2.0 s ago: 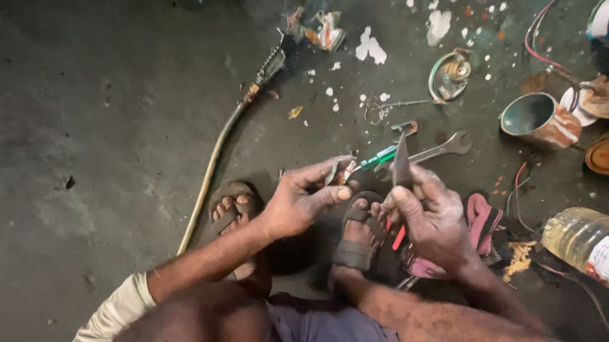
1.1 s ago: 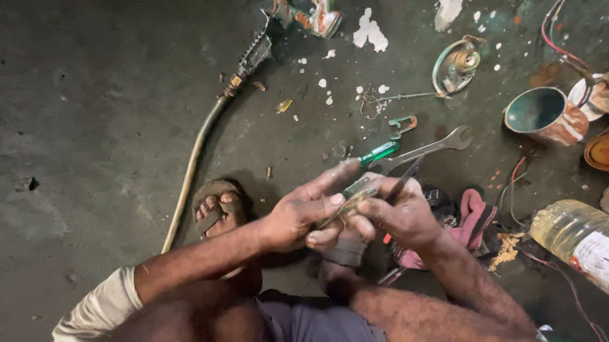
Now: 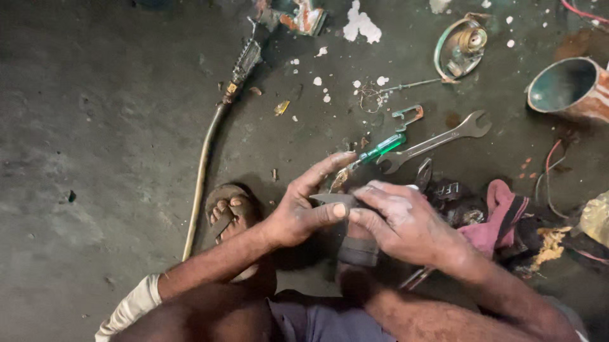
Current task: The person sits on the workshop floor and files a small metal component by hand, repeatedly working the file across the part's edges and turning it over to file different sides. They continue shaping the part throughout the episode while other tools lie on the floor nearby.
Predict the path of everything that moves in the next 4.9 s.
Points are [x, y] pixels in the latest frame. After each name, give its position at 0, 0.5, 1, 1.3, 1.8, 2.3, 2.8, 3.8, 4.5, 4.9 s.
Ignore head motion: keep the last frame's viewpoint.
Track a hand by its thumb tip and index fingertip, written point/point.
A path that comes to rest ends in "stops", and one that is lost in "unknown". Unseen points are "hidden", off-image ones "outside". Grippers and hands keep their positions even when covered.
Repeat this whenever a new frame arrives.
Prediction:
small forked metal part with green paint: [335, 186] [357, 187] [358, 180] [361, 176] [373, 185] [360, 178] [329, 178] [368, 180] [356, 176] [352, 187]
flat pointed metal file blade: [338, 199] [355, 203] [366, 193] [368, 188] [364, 199] [368, 190] [440, 150] [364, 192] [355, 188] [391, 176]
left hand: [344, 209]/[351, 157] [361, 218]/[368, 176] [362, 197]/[364, 196] [365, 194]/[360, 195] [370, 211]/[364, 206] [366, 193]/[353, 197] [348, 204]/[328, 206] [376, 202]/[363, 197] [362, 200]/[361, 195] [372, 220]/[339, 207]
right hand: [354, 217]/[353, 198] [365, 221]/[369, 215] [365, 207]/[376, 204] [365, 204]/[377, 202] [369, 214]/[367, 225] [369, 202]/[373, 215] [448, 167]/[436, 175] [390, 188]/[382, 202] [360, 202]/[362, 217] [410, 194]/[401, 203]

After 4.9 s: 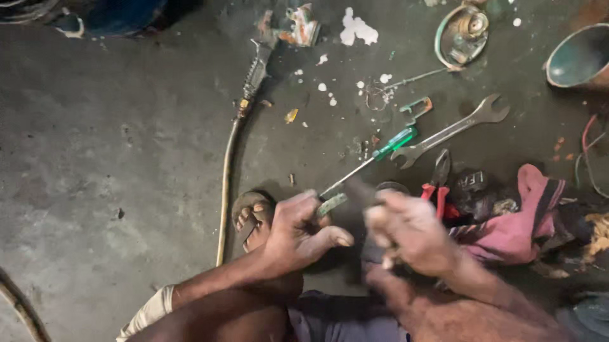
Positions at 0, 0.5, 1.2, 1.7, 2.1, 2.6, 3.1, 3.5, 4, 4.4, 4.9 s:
small forked metal part with green paint: [327, 206] [333, 202] [334, 188] [332, 184] [349, 185] [347, 190] [341, 184] [337, 187] [340, 183] [336, 185] [329, 179]
flat pointed metal file blade: [364, 194] [357, 193] [348, 193] [358, 200] [348, 204] [344, 204] [336, 205] [346, 192] [340, 199] [334, 203] [379, 174]
left hand: [347, 237]/[317, 225] [341, 218]/[331, 215] [349, 206]/[331, 210] [357, 235]/[346, 199] [352, 218]/[358, 199] [346, 214]/[343, 210] [349, 219]/[347, 203] [347, 207]/[344, 199] [347, 217]/[341, 205] [344, 215]/[341, 207] [320, 206]/[333, 188]
right hand: [381, 211]/[376, 219] [375, 200]/[369, 221] [359, 204]/[362, 226] [372, 214]/[378, 231] [362, 217]/[356, 233] [355, 215]/[359, 235] [349, 216]/[350, 235] [361, 202]/[362, 223] [357, 207]/[357, 228] [349, 212]/[349, 233] [388, 191]/[377, 204]

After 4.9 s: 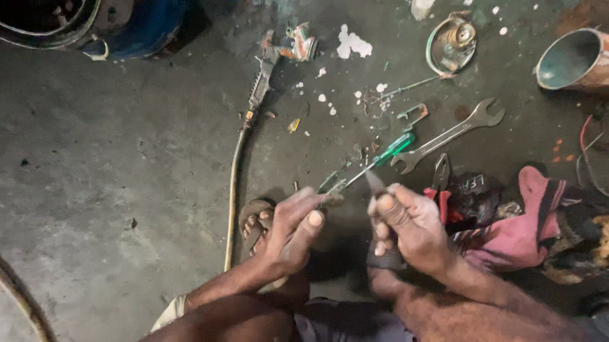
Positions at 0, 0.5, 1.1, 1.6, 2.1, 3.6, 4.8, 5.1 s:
small forked metal part with green paint: [329, 191] [326, 170] [349, 196] [341, 180] [347, 195] [344, 180] [345, 204] [344, 199]
flat pointed metal file blade: [377, 186] [365, 198] [404, 175] [369, 202] [363, 213] [358, 207] [414, 169] [365, 205]
left hand: [321, 218]/[332, 200] [331, 205]/[329, 164] [343, 213]/[341, 177] [343, 213]/[353, 196] [358, 218]/[352, 209] [335, 201]/[332, 202] [331, 224]/[324, 224] [333, 222]/[326, 216]
right hand: [386, 202]/[376, 215] [375, 209]/[371, 225] [384, 192]/[377, 187] [386, 207]/[379, 212] [371, 218]/[365, 227] [369, 214]/[368, 227] [411, 178]/[407, 194] [371, 215]/[378, 227]

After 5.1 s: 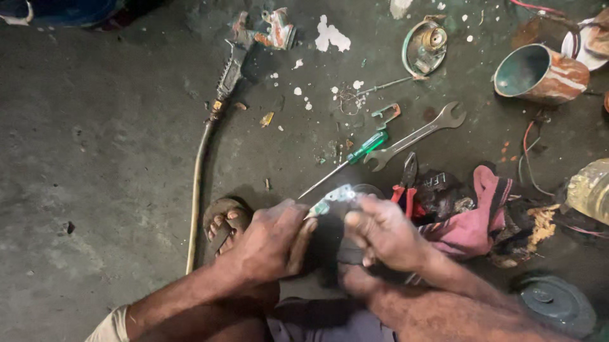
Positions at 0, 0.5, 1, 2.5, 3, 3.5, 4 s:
small forked metal part with green paint: [325, 202] [325, 209] [338, 212] [328, 223] [322, 203] [329, 201] [332, 198]
flat pointed metal file blade: [344, 208] [344, 214] [347, 218] [337, 221] [365, 194] [351, 183] [354, 185]
left hand: [313, 227]/[306, 221] [301, 213]/[301, 239] [323, 241]/[314, 256] [311, 242]/[301, 259] [303, 215]/[313, 237] [308, 209]/[336, 191] [331, 223]/[335, 180]
right hand: [351, 218]/[357, 229] [353, 223]/[346, 226] [355, 216]/[347, 216] [340, 232]/[339, 240] [361, 219]/[366, 187] [355, 196]/[349, 182] [349, 195]/[356, 183]

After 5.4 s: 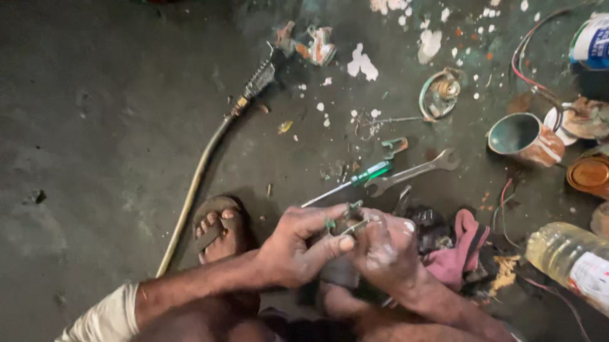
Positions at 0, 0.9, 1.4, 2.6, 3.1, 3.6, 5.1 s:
small forked metal part with green paint: [344, 223] [340, 220] [340, 230] [282, 200] [283, 195] [295, 198] [310, 206]
flat pointed metal file blade: [356, 214] [355, 209] hidden [344, 217] [316, 216] [304, 209] [348, 212]
left hand: [349, 241]/[358, 208] [347, 240]/[359, 212] [345, 258]/[356, 217] [259, 180]/[324, 200] [257, 197]/[325, 193] [297, 220]/[316, 192] [306, 227]/[311, 223]
right hand: [354, 224]/[359, 218] [345, 227]/[351, 221] [335, 245]/[339, 231] [349, 233]/[337, 221] [324, 233]/[327, 217] [312, 225]/[315, 214] [344, 218]/[341, 228]

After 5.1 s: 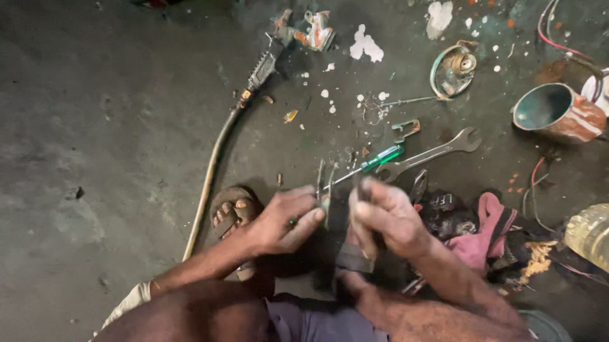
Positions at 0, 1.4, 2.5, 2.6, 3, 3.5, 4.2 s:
small forked metal part with green paint: [324, 193] [350, 210] [341, 176] [346, 178] [340, 176] [318, 171] [295, 151]
flat pointed metal file blade: [364, 198] hidden [411, 191] [401, 192] [357, 213] [334, 213] [315, 206]
left hand: [321, 213]/[327, 209] [335, 216]/[341, 216] [334, 202]/[343, 172] [336, 207]/[347, 174] [332, 203]/[339, 176] [297, 161]/[316, 166] [265, 121]/[304, 156]
right hand: [359, 203]/[358, 214] [354, 232]/[373, 175] [396, 203]/[403, 187] [390, 207]/[392, 192] [367, 227]/[355, 237] [341, 221]/[335, 241] [323, 218]/[320, 237]

